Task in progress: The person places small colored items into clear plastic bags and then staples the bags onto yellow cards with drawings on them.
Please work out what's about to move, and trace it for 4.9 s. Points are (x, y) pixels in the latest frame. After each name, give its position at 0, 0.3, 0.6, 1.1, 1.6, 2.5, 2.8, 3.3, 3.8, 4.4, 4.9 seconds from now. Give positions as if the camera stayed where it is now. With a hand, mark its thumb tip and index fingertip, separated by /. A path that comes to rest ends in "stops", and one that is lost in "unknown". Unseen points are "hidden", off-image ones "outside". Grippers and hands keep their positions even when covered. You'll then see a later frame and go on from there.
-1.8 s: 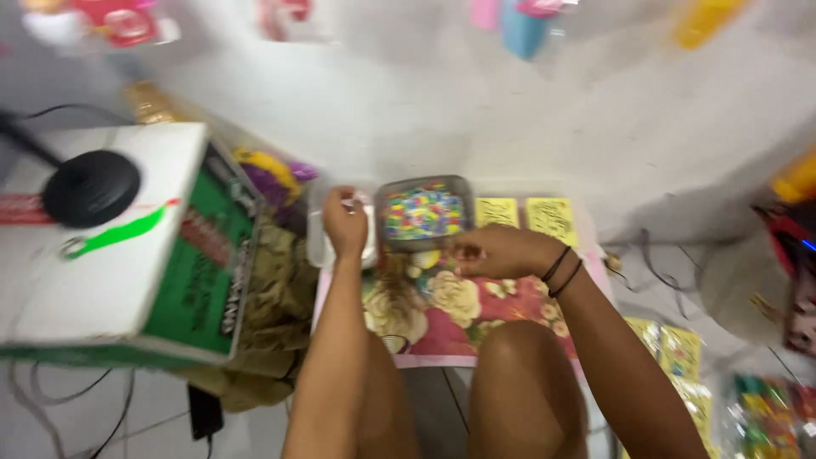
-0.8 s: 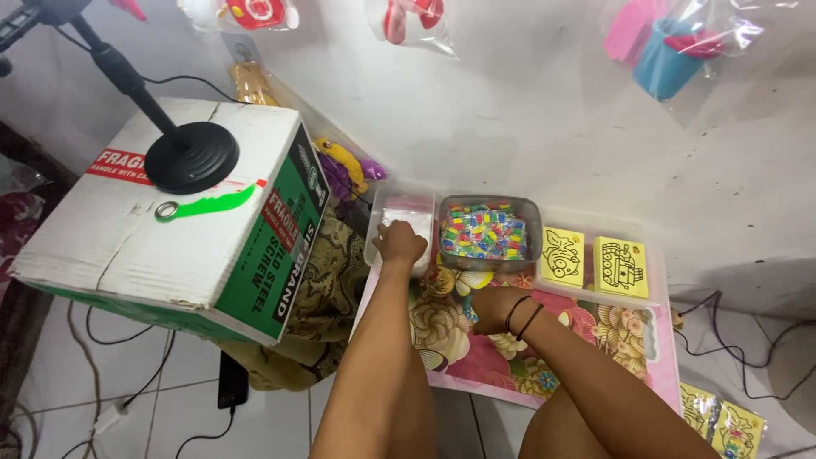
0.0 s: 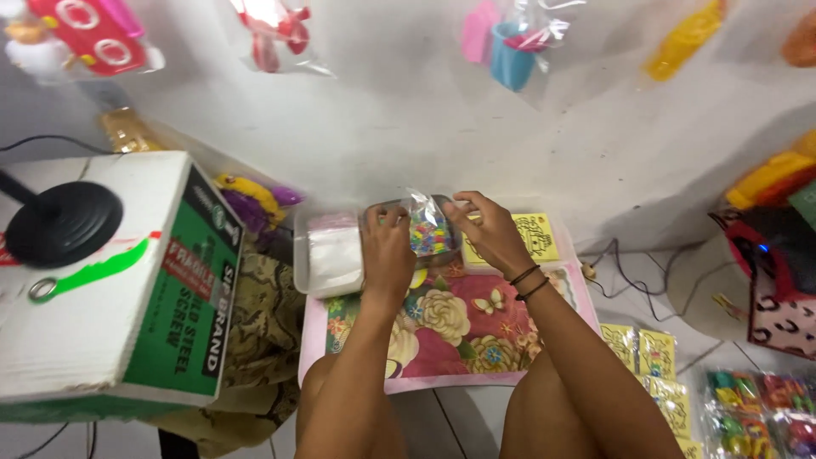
clear plastic bag: (425, 219) (456, 226) (446, 232) (450, 237) (440, 234) (436, 237) (438, 242) (430, 237) (419, 223) stops
left hand: (399, 241)/(409, 225) (440, 252)/(449, 241) (414, 239)/(418, 212) (434, 236)/(416, 222) (421, 240)/(417, 245) (430, 247)/(424, 250) (428, 243)/(423, 252) (422, 242)/(416, 248) (405, 230)/(401, 236) stops
right hand: (444, 211)/(453, 200) (476, 223)/(478, 221) (493, 221)/(488, 219) (491, 221)/(487, 222) (489, 228)/(485, 236) (484, 232)/(463, 232) (490, 226)/(457, 226) (501, 219)/(462, 216) (523, 239)/(526, 229) (502, 229)/(512, 249) (528, 232)/(530, 234)

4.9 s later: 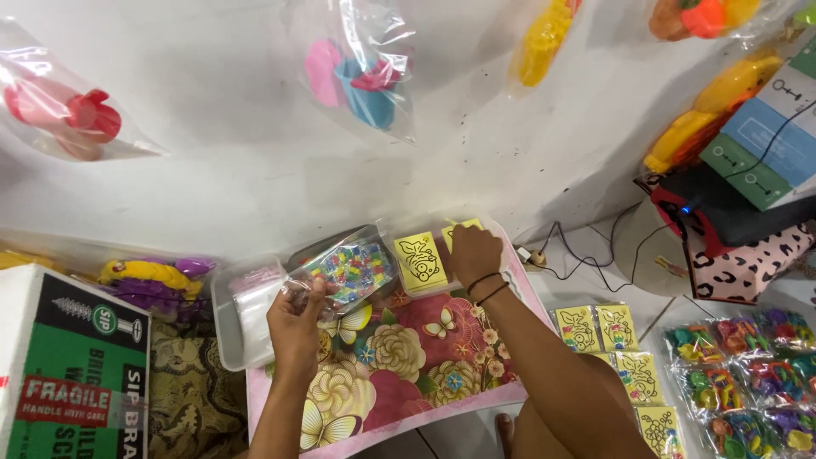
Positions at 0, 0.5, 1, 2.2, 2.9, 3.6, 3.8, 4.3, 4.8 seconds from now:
clear plastic bag: (339, 270) (335, 273) (333, 274) (341, 277) (371, 277) (374, 278) (373, 279) (381, 289) (378, 289)
yellow card with tank drawing: (464, 235) (420, 241) (427, 230) (409, 254) (401, 261) (390, 273) (388, 275) (371, 292) (369, 292)
left hand: (320, 284)/(322, 283) (320, 281)/(318, 285) (321, 280)/(320, 286) (336, 284)/(326, 285) (357, 296)/(347, 276) (358, 299)/(349, 280) (361, 302)/(349, 280) stops
right hand: (462, 244)/(464, 245) (448, 246)/(437, 232) (456, 245)/(462, 222) (443, 252)/(442, 237) (435, 250)/(434, 247) (426, 259)/(427, 250) (426, 260)/(425, 256) (414, 278)/(408, 267) (410, 283)/(408, 273)

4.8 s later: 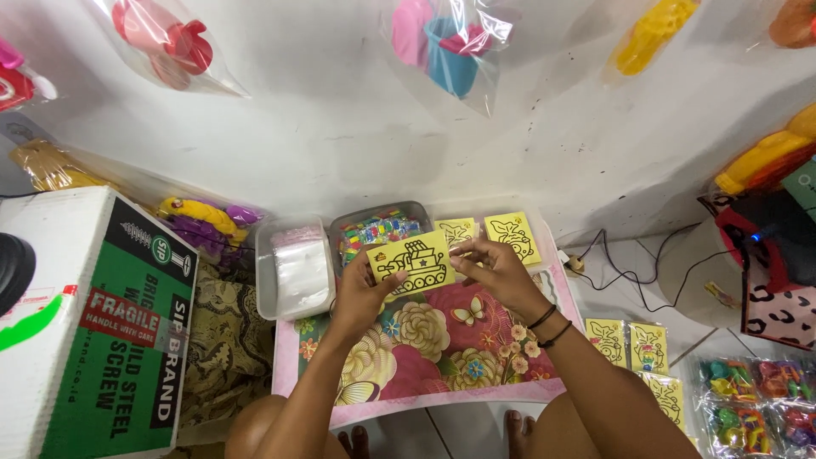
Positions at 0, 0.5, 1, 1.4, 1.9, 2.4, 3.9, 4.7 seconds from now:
clear plastic bag: (421, 263) (427, 270) (428, 267) (423, 263) (356, 223) (328, 215) (336, 217) (351, 220)
yellow card with tank drawing: (412, 264) (418, 272) (419, 269) (411, 265) (343, 232) (316, 229) (324, 227) (337, 230)
left hand: (403, 276)/(394, 250) (408, 285)/(401, 256) (411, 285)/(405, 258) (403, 280)/(394, 258) (340, 253)/(324, 239) (316, 243)/(297, 235) (321, 246)/(303, 235) (332, 246)/(318, 236)
right hand: (454, 262)/(452, 252) (448, 272)/(453, 276) (447, 268)/(454, 273) (459, 253)/(458, 256) (445, 246)/(444, 247) (365, 316)/(351, 302) (378, 284)/(384, 280) (406, 297)/(406, 296)

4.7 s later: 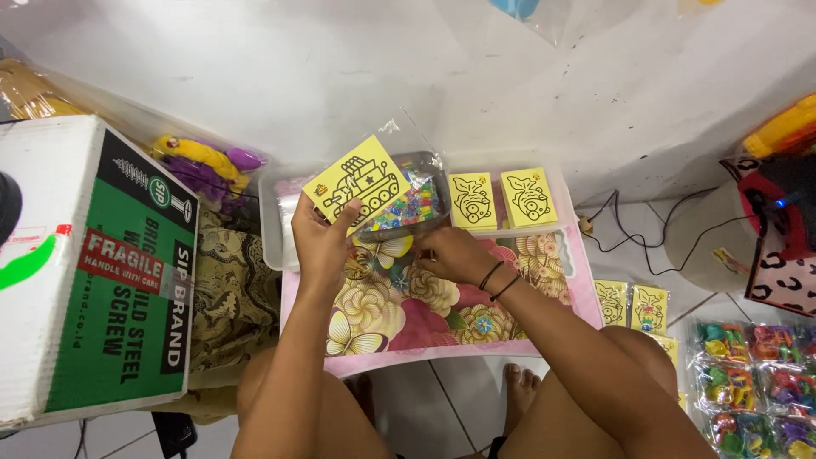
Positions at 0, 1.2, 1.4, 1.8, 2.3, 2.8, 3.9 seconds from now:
clear plastic bag: (372, 175) (381, 190) (400, 203) (424, 218) (429, 221) stops
yellow card with tank drawing: (357, 185) (367, 196) (384, 207) (404, 221) (411, 225) (424, 229) (418, 228)
left hand: (351, 202)/(335, 191) (361, 213)/(345, 198) (376, 222)/(366, 205) (396, 235)/(389, 212) (399, 239)/(393, 219) (409, 239)/(405, 218) (414, 237)/(398, 216)
right hand: (422, 261)/(422, 260) (466, 225)/(472, 223) (490, 225)/(495, 222) (499, 225)/(500, 220) (495, 213)/(492, 208) (469, 223)/(467, 213) (465, 222)/(461, 217)

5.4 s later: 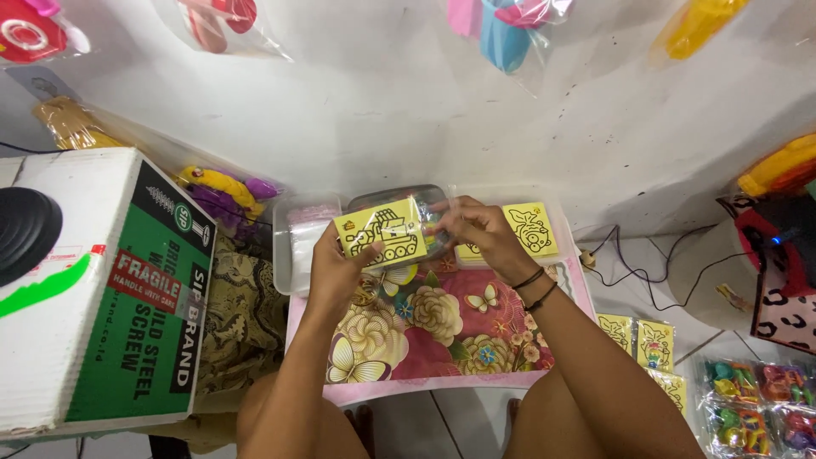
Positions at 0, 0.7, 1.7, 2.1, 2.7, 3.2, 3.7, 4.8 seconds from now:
clear plastic bag: (396, 229) (376, 219) (378, 222) (395, 229) (431, 247) (434, 247) (433, 250) (438, 255)
yellow card with tank drawing: (380, 233) (360, 224) (362, 226) (378, 232) (419, 248) (421, 248) (421, 251) (430, 256)
small multicolored packet: hidden (429, 234) (441, 228) (471, 211) (432, 232) (429, 235) (420, 244) (419, 244)
left hand: (381, 245)/(363, 225) (357, 237)/(339, 223) (360, 237)/(344, 225) (374, 244)/(358, 226) (417, 258)/(401, 236) (421, 260)/(407, 235) (419, 260)/(406, 235) (428, 267)/(418, 241)
right hand: (443, 218)/(434, 225) (430, 252)/(433, 241) (445, 234)/(440, 220) (487, 207)/(486, 197) (459, 230)/(463, 224) (453, 230)/(474, 214) (446, 241)/(449, 245) (440, 247)/(452, 249)

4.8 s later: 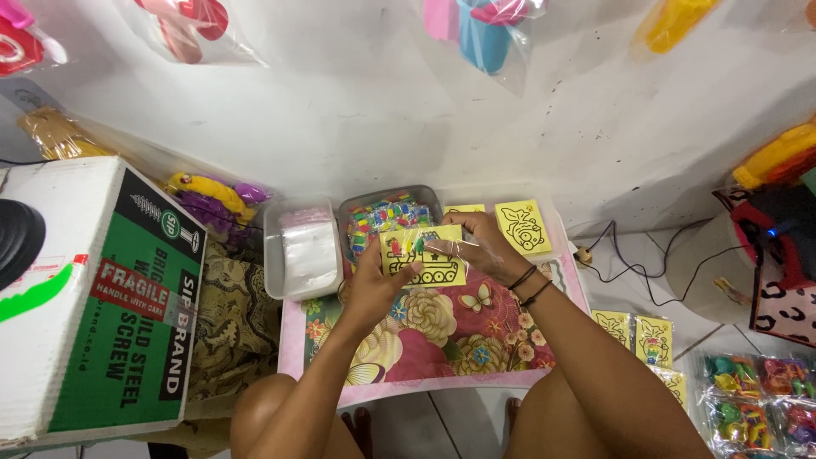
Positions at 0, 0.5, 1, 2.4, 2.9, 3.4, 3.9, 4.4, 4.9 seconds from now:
yellow card with tank drawing: (422, 256) (419, 254) (406, 249) (437, 285) (434, 270) (431, 273) (430, 271) (427, 263) (423, 255)
small multicolored packet: (411, 245) (407, 241) (397, 238) (424, 293) (422, 281) (421, 284) (420, 283) (418, 273) (414, 263)
left hand: (420, 267)/(410, 241) (416, 264)/(404, 238) (404, 258)/(391, 235) (406, 255)/(384, 226) (395, 245)/(379, 223) (395, 247)/(379, 224) (390, 243)/(373, 224) (392, 244)/(382, 224) (392, 242)/(395, 240)
right hand: (431, 247)/(444, 248) (433, 242)/(445, 247) (457, 216)/(460, 224) (447, 255)/(446, 250) (449, 240)/(447, 233) (453, 234)/(447, 227) (451, 242)/(455, 192) (451, 236)/(445, 210) (449, 233)/(446, 227)

